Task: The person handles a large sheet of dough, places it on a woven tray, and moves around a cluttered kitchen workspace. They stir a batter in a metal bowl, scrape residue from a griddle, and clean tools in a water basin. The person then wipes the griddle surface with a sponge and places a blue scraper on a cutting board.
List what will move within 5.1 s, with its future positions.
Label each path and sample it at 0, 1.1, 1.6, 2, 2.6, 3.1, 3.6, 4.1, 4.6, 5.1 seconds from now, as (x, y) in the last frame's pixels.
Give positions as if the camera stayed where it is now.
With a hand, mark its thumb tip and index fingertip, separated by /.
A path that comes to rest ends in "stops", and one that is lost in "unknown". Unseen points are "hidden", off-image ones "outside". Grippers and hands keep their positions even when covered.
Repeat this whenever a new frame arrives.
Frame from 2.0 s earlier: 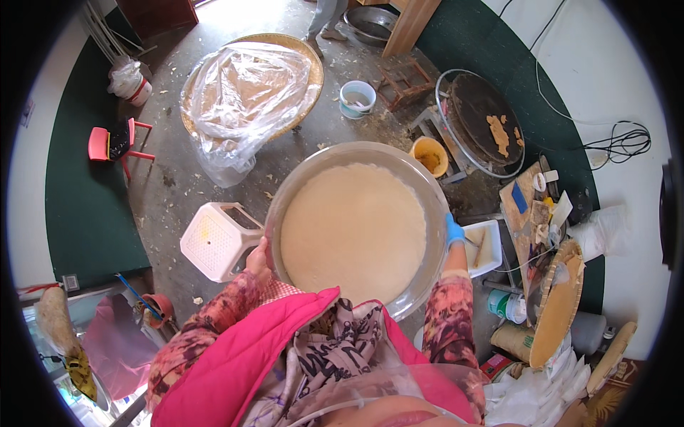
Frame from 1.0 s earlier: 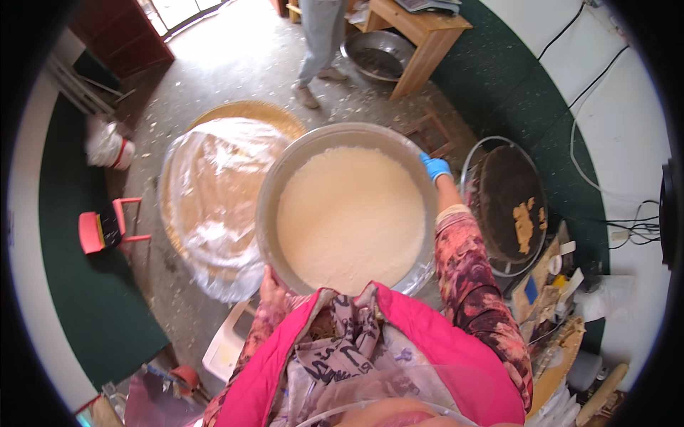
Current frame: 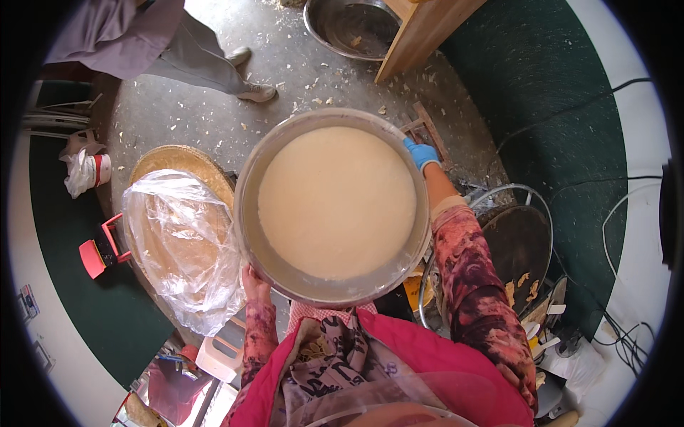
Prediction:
large metal basin of batter: (333, 207) (404, 164) (406, 162) (407, 162) (404, 177) stops
metal ladle with yellow handle: (313, 223) (313, 223) (313, 223) (313, 223) (313, 223) (313, 223) (327, 230) (323, 226) (316, 222) (314, 223)
left hand: (248, 262)/(255, 255) (319, 202)/(326, 201) (321, 209)/(328, 207) (326, 203)/(332, 206) (295, 263)/(290, 253) (291, 268)/(287, 257) (320, 245)/(318, 249) (322, 236)/(325, 239) (318, 238)/(316, 243) (314, 234)/(314, 239)
right hand: (406, 137)/(413, 148) (466, 132)/(468, 143) (463, 125)/(468, 131) (426, 169)/(427, 157) (345, 300)/(356, 286) (330, 300)/(332, 291) (341, 303)/(341, 297) (340, 210)/(336, 198) (344, 232)/(336, 224) (334, 225)/(336, 220)

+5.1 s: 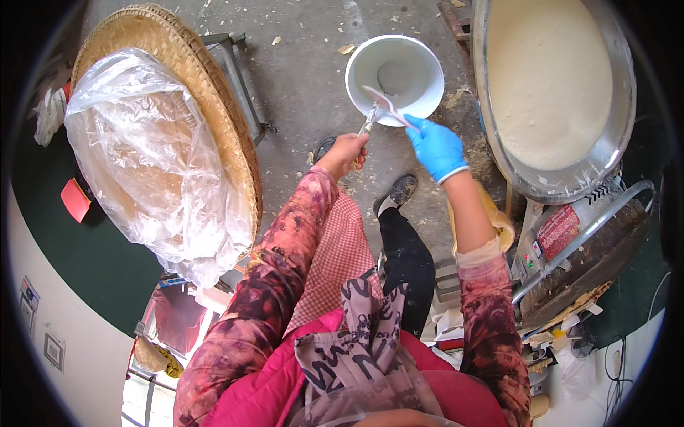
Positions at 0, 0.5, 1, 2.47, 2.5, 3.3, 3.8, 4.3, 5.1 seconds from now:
metal ladle with yellow handle: (371, 117) (372, 116) (378, 109) (395, 116) (395, 115) (397, 116) (392, 115) (381, 115) (377, 120)
pink plastic spatula: (389, 107) (395, 97) (407, 90) (414, 93) (414, 95) (412, 80) (398, 82) (420, 79) (395, 90)
left hand: (367, 136)/(367, 144) (367, 138)/(362, 146) (359, 152)/(356, 130) (385, 161)/(385, 138) (385, 162)/(385, 138) (388, 164)/(388, 142) (378, 166)/(381, 139) (363, 167)/(366, 137) (370, 151)/(375, 145)
right hand: (412, 128)/(412, 119) (411, 118)/(407, 109) (423, 115)/(418, 104) (440, 119)/(440, 113) (438, 120)/(438, 115) (426, 105)/(426, 98) (430, 101)/(423, 92) (439, 100)/(432, 89) (408, 112)/(406, 103)

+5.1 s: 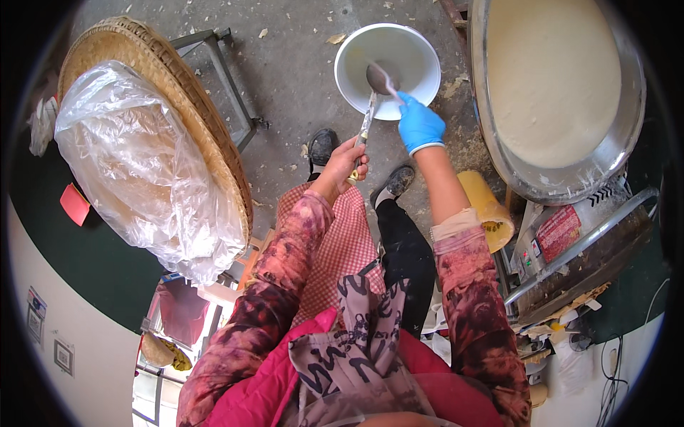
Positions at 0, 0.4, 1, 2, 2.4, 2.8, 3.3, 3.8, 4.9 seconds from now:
metal ladle with yellow handle: (369, 115) (360, 117) (371, 125) (537, 198) (538, 213) stops
pink plastic spatula: (388, 82) (384, 96) (428, 102) stops
blue scraper: hidden hidden hidden (529, 320) (529, 320) (522, 310) (535, 353) (579, 311) (533, 344)
left hand: (363, 147)/(368, 140) (361, 154)/(357, 137) (341, 185)/(330, 159) (431, 189)/(457, 153) (403, 243)/(423, 220) (416, 262)/(420, 239) (431, 292)/(435, 276) (437, 286)/(437, 269) (433, 291)/(435, 278)
right hand: (402, 106)/(400, 95) (409, 120)/(405, 107) (409, 177)/(435, 149) (429, 290)/(428, 281) (497, 314)/(490, 306) (510, 302)/(489, 300) (510, 340)/(514, 336) (564, 305)/(568, 300) (511, 315)/(517, 307)

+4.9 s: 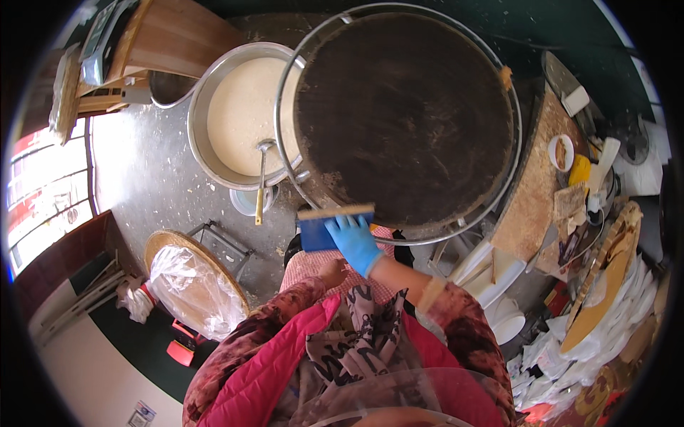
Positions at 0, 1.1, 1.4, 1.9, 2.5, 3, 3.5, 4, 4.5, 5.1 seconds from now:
blue scraper: (333, 228) (530, 225) (541, 224) (541, 224) (541, 224) (541, 224) (541, 224) (541, 224) hidden hidden
round woven tray: (197, 284) (197, 284) (197, 284) (197, 284) (197, 284) (201, 286) (205, 282) (215, 277) (210, 276) (218, 261)
clear plastic sheet: (195, 291) (195, 291) (195, 291) (195, 291) (195, 291) (195, 291) (195, 291) (195, 291) (205, 302) (214, 276)
swivel stool with chrome base: (394, 318) (394, 318) (394, 318) (398, 295) (382, 254) hidden hidden hidden hidden hidden
left hand: (348, 271)/(349, 263) (358, 267)/(358, 257) (377, 293)/(377, 286) (359, 329)/(359, 326) (316, 276)/(313, 269) (245, 270)/(232, 275) (245, 254)/(244, 250) (251, 232)/(250, 229) (241, 246)/(237, 243) (183, 250)/(184, 246)
right hand: (338, 232)/(332, 223) (529, 235)/(540, 241) (420, 277)/(417, 266) (375, 324)/(381, 321) (370, 278)/(374, 279) (432, 223)/(434, 221) (439, 220)/(440, 219) (409, 247)/(413, 243) (326, 263)/(335, 258) (214, 240)/(199, 229)

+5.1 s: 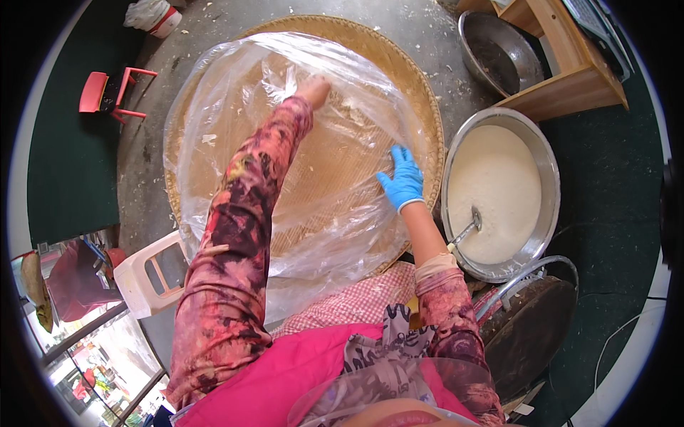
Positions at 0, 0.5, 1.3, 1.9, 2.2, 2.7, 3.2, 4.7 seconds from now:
clear plastic sheet: (297, 171) (305, 171) (298, 177) (296, 178) (294, 177) (306, 176) (291, 180) (288, 184)
left hand: (319, 93)/(324, 92) (356, 76)/(356, 72) (365, 63)/(365, 64) (312, 95)/(315, 80) (317, 58)/(319, 45) (308, 74)/(306, 62) (338, 57)/(327, 41) (225, 227)/(206, 217)
right hand: (381, 175)/(395, 147) (388, 159)/(412, 147) (405, 152)/(390, 155) (388, 188)/(392, 184) (383, 197)/(386, 193) (372, 216)/(374, 204) (374, 191)/(372, 191) (349, 274)/(343, 249)

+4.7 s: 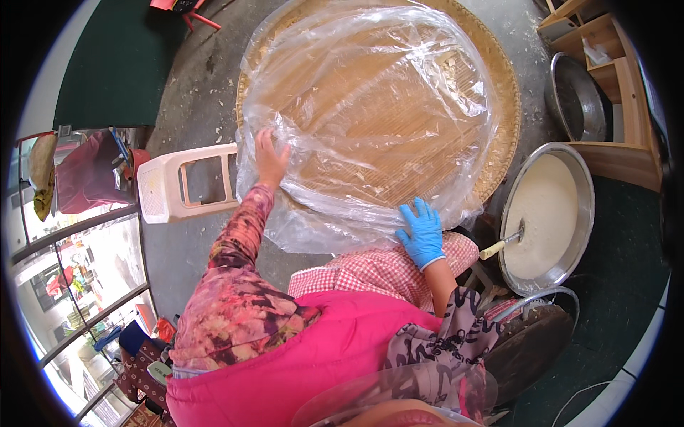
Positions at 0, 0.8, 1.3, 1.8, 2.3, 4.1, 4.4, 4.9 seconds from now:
clear plastic sheet: (366, 128) (368, 118) (369, 118) (390, 112) stops
left hand: (287, 146)/(272, 129) (297, 113)/(292, 90) (329, 95)/(316, 77) (426, 300)/(446, 303) (420, 297)/(434, 295) (436, 298)/(437, 293) (438, 303)/(439, 300) (434, 304)/(432, 300)
right hand: (400, 233)/(405, 206) (400, 224)/(411, 203) (412, 238)/(426, 218) (422, 267)/(430, 254) (427, 275)/(432, 265) (421, 359)/(425, 355) (405, 398)/(407, 396) (412, 405)/(399, 406)

